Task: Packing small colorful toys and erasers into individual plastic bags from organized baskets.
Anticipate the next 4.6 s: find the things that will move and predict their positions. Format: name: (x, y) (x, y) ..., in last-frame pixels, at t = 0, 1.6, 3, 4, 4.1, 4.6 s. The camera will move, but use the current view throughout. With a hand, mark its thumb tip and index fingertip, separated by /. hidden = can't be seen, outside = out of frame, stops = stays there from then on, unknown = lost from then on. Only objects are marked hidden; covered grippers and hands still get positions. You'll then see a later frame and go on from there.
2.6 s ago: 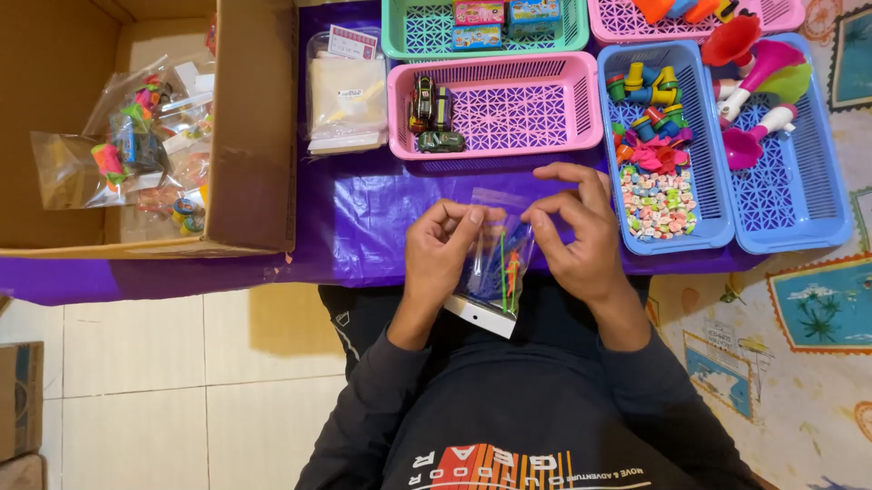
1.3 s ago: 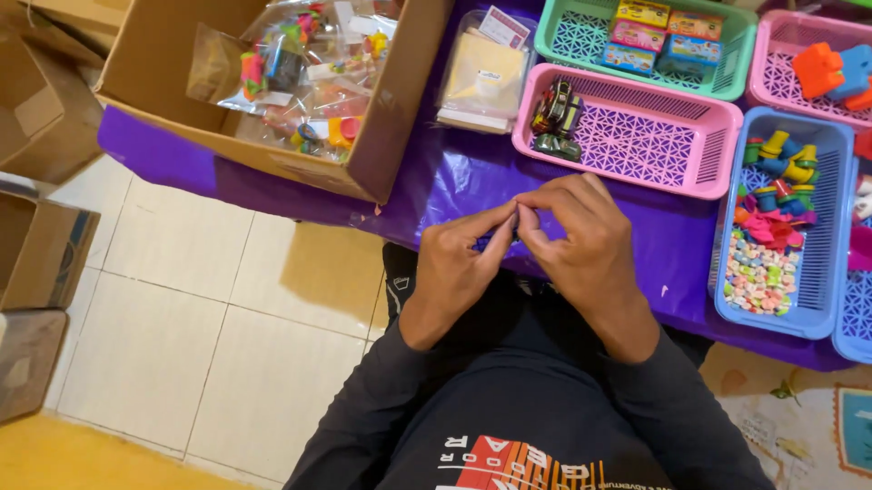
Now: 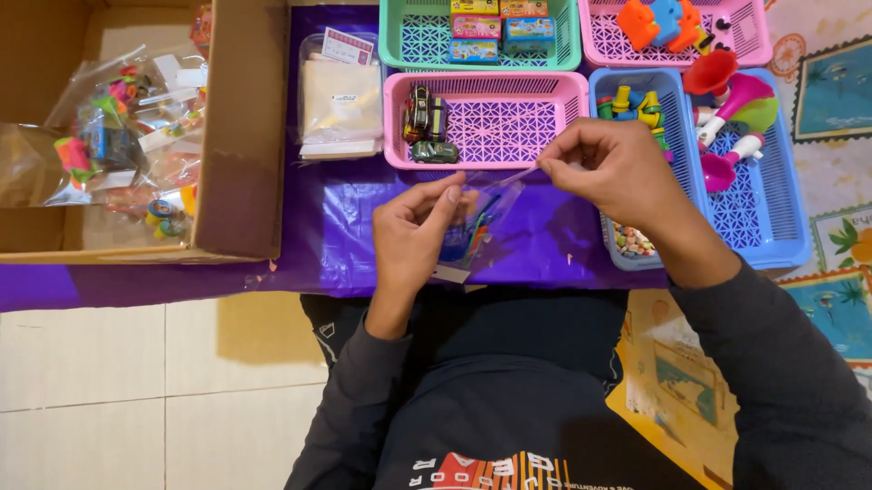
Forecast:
clear bag with blue toy basket and white header: (466, 231) (462, 238) (480, 258) stops
left hand: (459, 189)/(464, 168) (441, 202)/(446, 186) (459, 213)/(459, 194) (463, 214)/(466, 193) (461, 214)/(466, 194) (465, 211)/(463, 199)
right hand: (540, 162)/(539, 155) outside (522, 215)/(521, 211) (508, 223)/(509, 212) stops

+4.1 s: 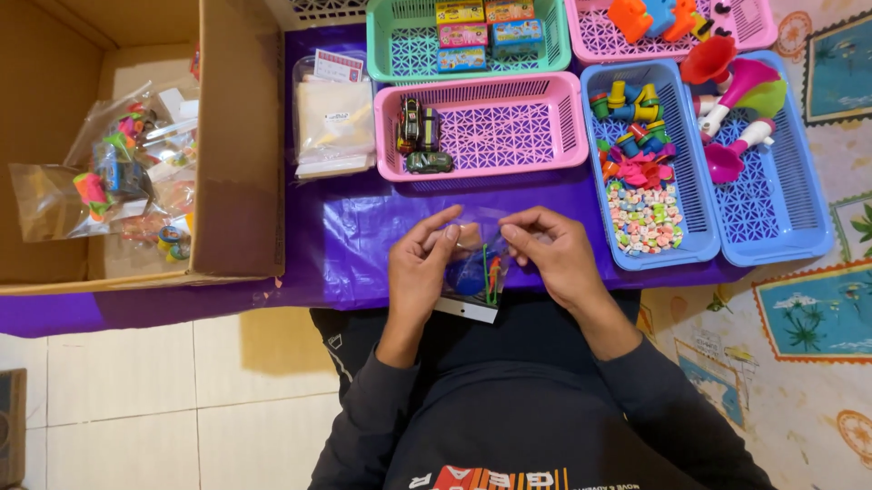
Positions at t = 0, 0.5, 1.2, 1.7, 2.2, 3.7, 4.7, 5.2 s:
left hand: (454, 227)/(459, 206) (459, 224)/(457, 211) (461, 229)/(460, 210) (458, 231)/(464, 217) (452, 224)/(461, 228) (440, 243)/(461, 238) (477, 229)/(478, 211) (479, 237)/(480, 224)
right hand: (504, 231)/(504, 221) (505, 229)/(501, 220) (517, 228)/(514, 217) (518, 227)/(514, 218) (519, 227)/(510, 221) (512, 234)/(480, 232) (520, 239)/(504, 230) (501, 238)/(498, 223)

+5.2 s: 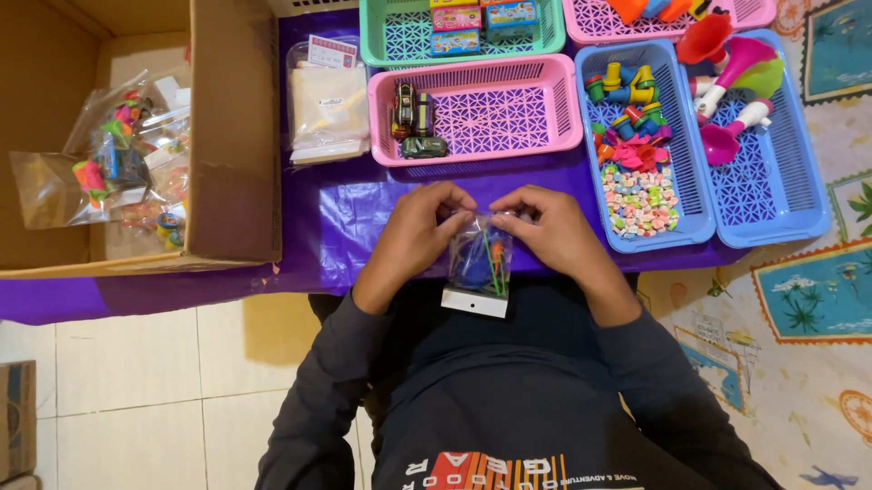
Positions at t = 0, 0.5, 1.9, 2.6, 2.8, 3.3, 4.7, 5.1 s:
clear bag with blue toy basket and white header: (478, 265) (482, 262) (468, 298) (437, 314) (421, 308) (416, 241) (168, 114) (168, 114)
left hand: (473, 220)/(475, 207) (467, 228)/(472, 199) (428, 280)/(429, 275) (377, 312)/(376, 309) (366, 310)/(367, 306) (261, 303)/(252, 285) (184, 255)/(155, 248) (192, 242)/(156, 234)
right hand: (496, 221)/(492, 206) (498, 217)/(493, 206) (461, 267)/(456, 259) (423, 295)/(417, 294) (405, 302)/(395, 296) (416, 239)/(409, 223) (291, 251)/(286, 243) (347, 265)/(344, 252)

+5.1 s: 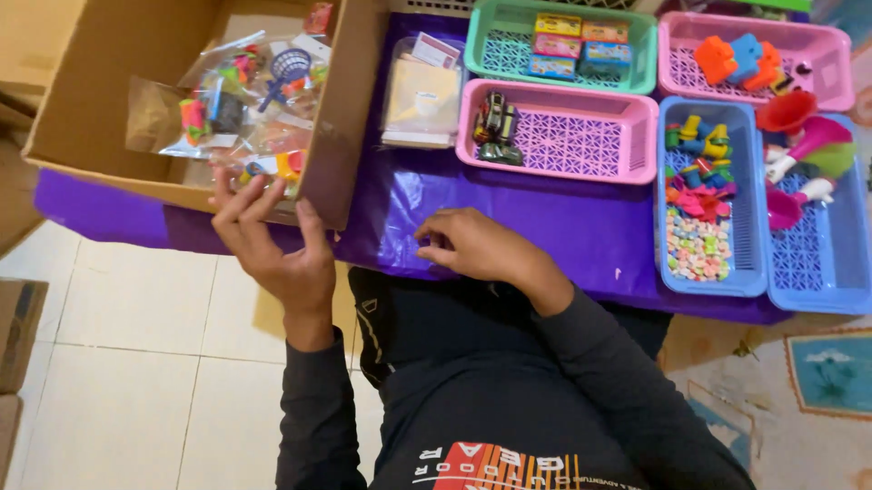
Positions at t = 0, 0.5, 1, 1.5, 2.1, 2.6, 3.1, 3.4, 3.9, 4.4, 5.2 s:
empty clear plastic bag: hidden hidden hidden hidden (409, 124) (405, 121) (407, 121) (406, 120) (406, 119) (421, 110) (496, 91)
left hand: (307, 197)/(284, 181) (425, 223)/(422, 204) (408, 181)/(380, 139) (404, 174)/(395, 146) (403, 173)/(391, 137) (408, 171)/(408, 144) (411, 174)/(410, 144) (411, 175)/(409, 144) (411, 176)/(409, 143) (423, 165)/(388, 117) (396, 143)/(395, 139)
right hand: (423, 250)/(420, 239) (490, 236)/(487, 223) (459, 178)/(449, 172) (427, 152)/(424, 145) (421, 150)/(419, 146) (423, 139)/(426, 138) (425, 136)/(420, 113) (418, 137)/(425, 134) (424, 125)/(429, 125) (442, 109)/(442, 96) (520, 62)/(525, 60)

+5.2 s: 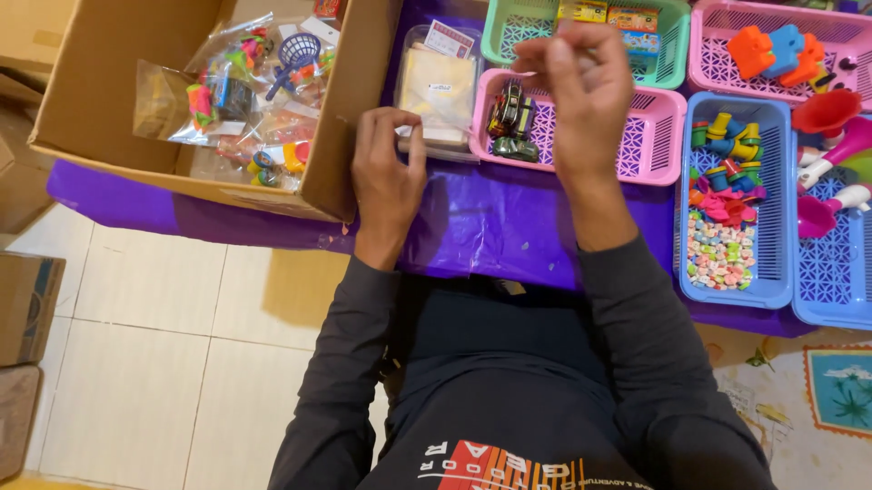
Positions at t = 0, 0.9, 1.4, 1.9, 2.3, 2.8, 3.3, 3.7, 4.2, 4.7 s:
empty clear plastic bag: (525, 79) (556, 217) (561, 227) (563, 233) (562, 288) (577, 270) (567, 273) (577, 240) (555, 259) (536, 250)
left hand: (413, 131)/(413, 127) (443, 105)/(448, 100) (415, 118)/(430, 119) (498, 177)/(511, 138) (577, 261)/(604, 232) (568, 271)/(568, 258) (567, 256)/(572, 243) (552, 228)/(524, 174) (555, 234)/(513, 181) (530, 227)/(517, 193)
right hand: (554, 48)/(559, 46) (576, 225)/(577, 218) (593, 237)/(595, 229) (601, 243)/(595, 232) (591, 266)/(582, 258) (593, 274)/(595, 259) (575, 277)/(570, 260) (599, 262)/(580, 236) (539, 286)/(537, 268) (540, 281)/(531, 257)

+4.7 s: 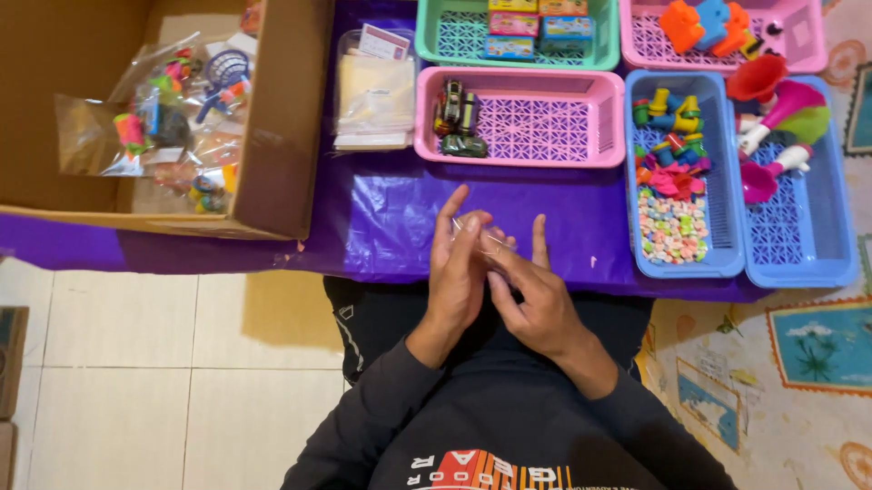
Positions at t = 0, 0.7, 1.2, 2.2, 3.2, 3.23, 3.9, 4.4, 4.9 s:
empty clear plastic bag: (477, 245) (468, 247) (476, 250) (485, 222) (519, 223) stops
small round toy stamp: hidden hidden hidden hidden hidden hidden (610, 184) (581, 211) (581, 211)
left hand: (473, 222)/(461, 190) (455, 219)/(445, 190) (472, 217)/(448, 188) (477, 242)/(471, 195) (503, 198)/(523, 184) (504, 198)/(524, 185) (557, 201)/(575, 155) (546, 199)/(549, 159) (545, 200)/(551, 167)
right hand: (487, 276)/(474, 253) (470, 292)/(467, 247) (483, 284)/(473, 251) (521, 232)/(511, 218) (662, 158)/(661, 144) (663, 158)/(662, 143) (601, 195)/(608, 167) (601, 198)/(603, 172) (666, 150)/(681, 133)

